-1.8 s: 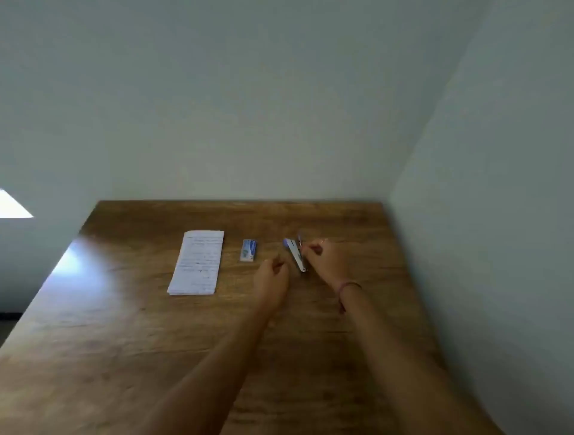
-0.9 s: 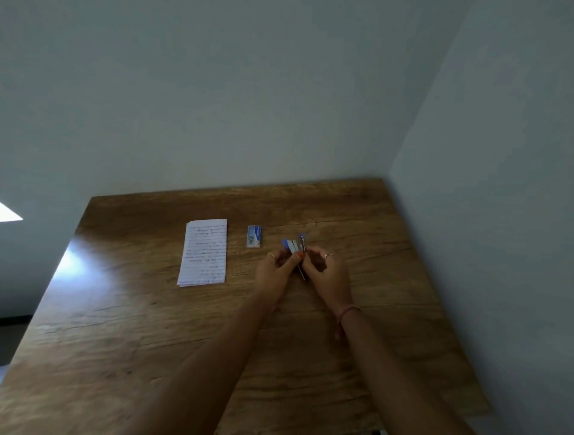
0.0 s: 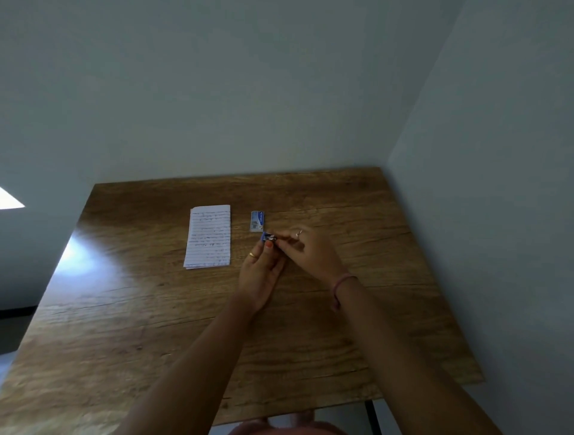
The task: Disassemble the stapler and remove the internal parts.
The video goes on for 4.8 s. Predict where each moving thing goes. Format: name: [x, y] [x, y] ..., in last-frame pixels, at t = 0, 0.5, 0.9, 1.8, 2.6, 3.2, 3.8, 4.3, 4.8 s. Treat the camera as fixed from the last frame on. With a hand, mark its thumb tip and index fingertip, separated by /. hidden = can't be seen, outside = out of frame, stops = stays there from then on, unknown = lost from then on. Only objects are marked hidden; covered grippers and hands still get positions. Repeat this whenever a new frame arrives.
blue and silver stapler: [272, 239] [269, 244] [277, 256] [300, 263] stops
left hand: [271, 244]/[280, 235] [269, 248]/[275, 240] [260, 251]/[263, 240] [306, 273]/[289, 250] [305, 265]/[301, 259] stops
right hand: [277, 241]/[272, 231] [271, 249]/[273, 240] [291, 245]/[292, 233] [321, 255]/[322, 238] [328, 252]/[321, 239] [321, 261]/[313, 248] [319, 257]/[312, 249] [327, 261]/[322, 242] [327, 251]/[320, 239]

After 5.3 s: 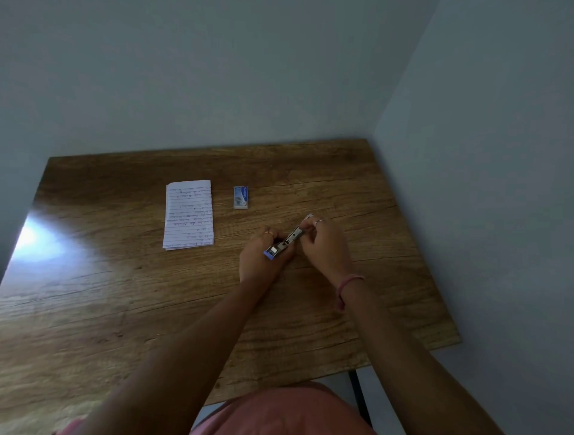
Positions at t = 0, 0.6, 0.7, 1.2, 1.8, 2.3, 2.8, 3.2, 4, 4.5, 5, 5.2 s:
blue and silver stapler: [288, 239] [288, 239] [288, 239] [288, 238] [289, 238] [290, 238] [284, 236] [282, 224] [292, 212] [292, 202] [280, 202] [280, 213]
left hand: [293, 242]/[288, 240] [291, 243]/[285, 241] [293, 242]/[287, 240] [293, 243]/[286, 240] [292, 243]/[287, 241] [293, 243]/[286, 238] [287, 241]/[284, 234] [277, 240]/[283, 224] [285, 222]/[288, 205] [281, 215]/[284, 198] [280, 210]/[283, 206] [280, 210]/[288, 212]
right hand: [305, 230]/[300, 226] [299, 241]/[289, 232] [318, 234]/[310, 219] [324, 226]/[315, 215] [318, 232]/[307, 221] [320, 237]/[314, 218] [306, 208]/[305, 214] [306, 209]/[303, 210] [309, 218]/[309, 211] [310, 206]/[321, 195] [310, 191]/[313, 182] [311, 188]/[307, 181]

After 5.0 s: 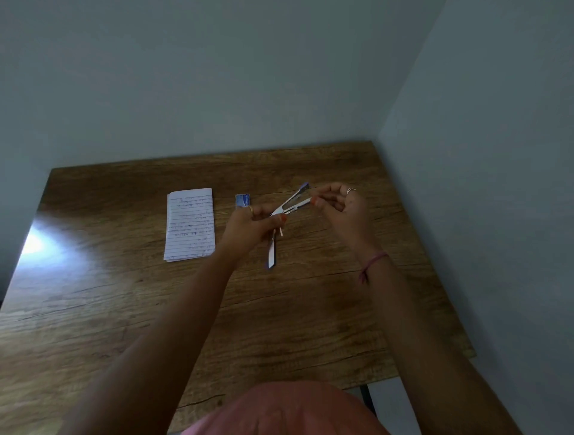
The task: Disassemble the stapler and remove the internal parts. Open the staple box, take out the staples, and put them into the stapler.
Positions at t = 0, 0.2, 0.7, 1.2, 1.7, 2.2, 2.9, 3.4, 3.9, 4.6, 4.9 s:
blue and silver stapler: [282, 212] [282, 222] [280, 226] [279, 227] [276, 217] [297, 226] [266, 215] [273, 227] [276, 221] [270, 212] [256, 214]
left hand: [282, 220]/[285, 215] [282, 220]/[290, 222] [283, 221]/[290, 223] [280, 222]/[285, 225] [279, 217]/[281, 213] [285, 227]/[289, 215] [264, 211]/[269, 212] [284, 230]/[296, 227] [281, 231]/[283, 216] [233, 220]/[223, 204] [232, 220]/[223, 201]
right hand: [313, 199]/[316, 190] [314, 197]/[309, 189] [311, 214]/[298, 205] [309, 221]/[295, 209] [328, 225]/[325, 216] [330, 225]/[327, 216] [324, 226]/[323, 218] [282, 245]/[291, 225] [312, 226]/[316, 214] [318, 221]/[325, 197] [322, 219]/[337, 194]

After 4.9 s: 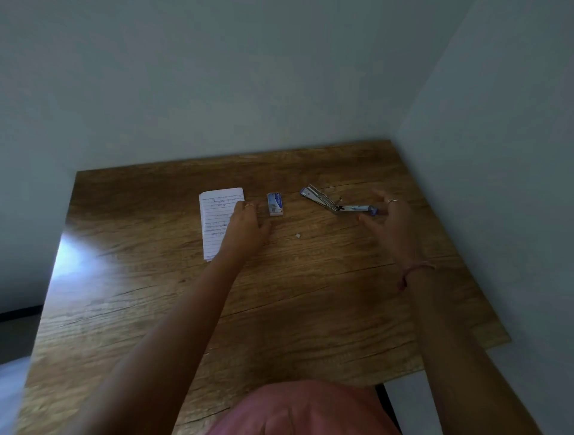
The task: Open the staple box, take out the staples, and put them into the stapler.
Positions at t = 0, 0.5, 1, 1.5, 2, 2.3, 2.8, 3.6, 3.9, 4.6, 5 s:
blue and silver stapler: [338, 206] [313, 190] stops
small blue staple box: [275, 204] [275, 204] [273, 207] [274, 208] [276, 208] [272, 208] [271, 219] [271, 222] [272, 224] [270, 221] [275, 206]
left hand: [268, 218]/[256, 201] [284, 214]/[259, 207] [280, 213]/[262, 211] [278, 215]/[264, 209] [279, 219]/[264, 209] stops
right hand: [359, 215]/[371, 190] [288, 210]/[288, 198] [270, 207]/[278, 195] [268, 204]/[275, 198] [274, 201]/[275, 192] [273, 209]/[272, 211] [268, 202]/[271, 204] [270, 206]/[274, 206] [268, 210]/[276, 210] [270, 206]/[275, 205] [269, 215]/[275, 219]

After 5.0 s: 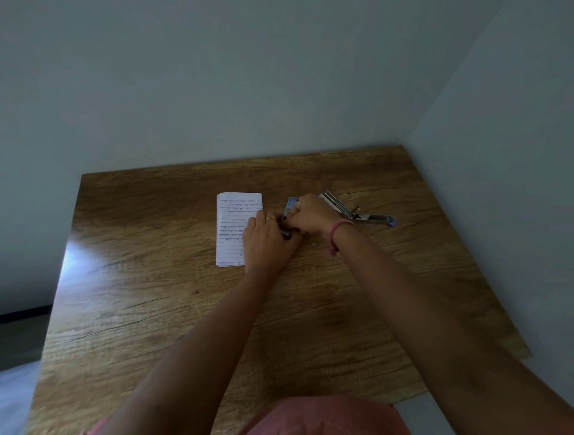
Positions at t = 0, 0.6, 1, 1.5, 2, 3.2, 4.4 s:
short strip of staples: hidden [328, 241] [329, 241] [329, 241] [329, 241] hidden [358, 249]
left hand: [299, 227]/[277, 220] [296, 227]/[276, 217] [296, 227]/[275, 219] [299, 227]/[279, 217] [298, 228]/[279, 215] [293, 228]/[277, 213] [335, 214]/[333, 192]
right hand: [285, 223]/[290, 227] [332, 237]/[333, 242] [310, 240]/[313, 237] [283, 219]/[283, 219] [295, 202]/[295, 190] [308, 218]/[298, 199] [360, 252]/[355, 247]

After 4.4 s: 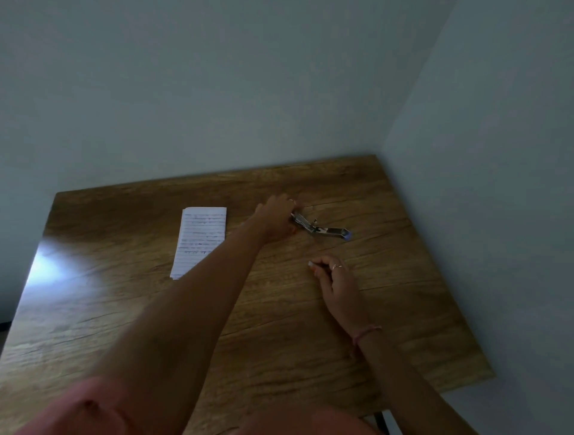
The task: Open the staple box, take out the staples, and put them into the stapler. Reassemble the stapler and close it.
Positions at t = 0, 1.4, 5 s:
blue and silver stapler: [315, 229] [293, 210] [292, 266]
left hand: [297, 226]/[297, 205] [268, 199]/[270, 195] [311, 255]/[319, 260]
right hand: [314, 266]/[309, 261] [348, 250]/[343, 245] [342, 242]/[324, 238]

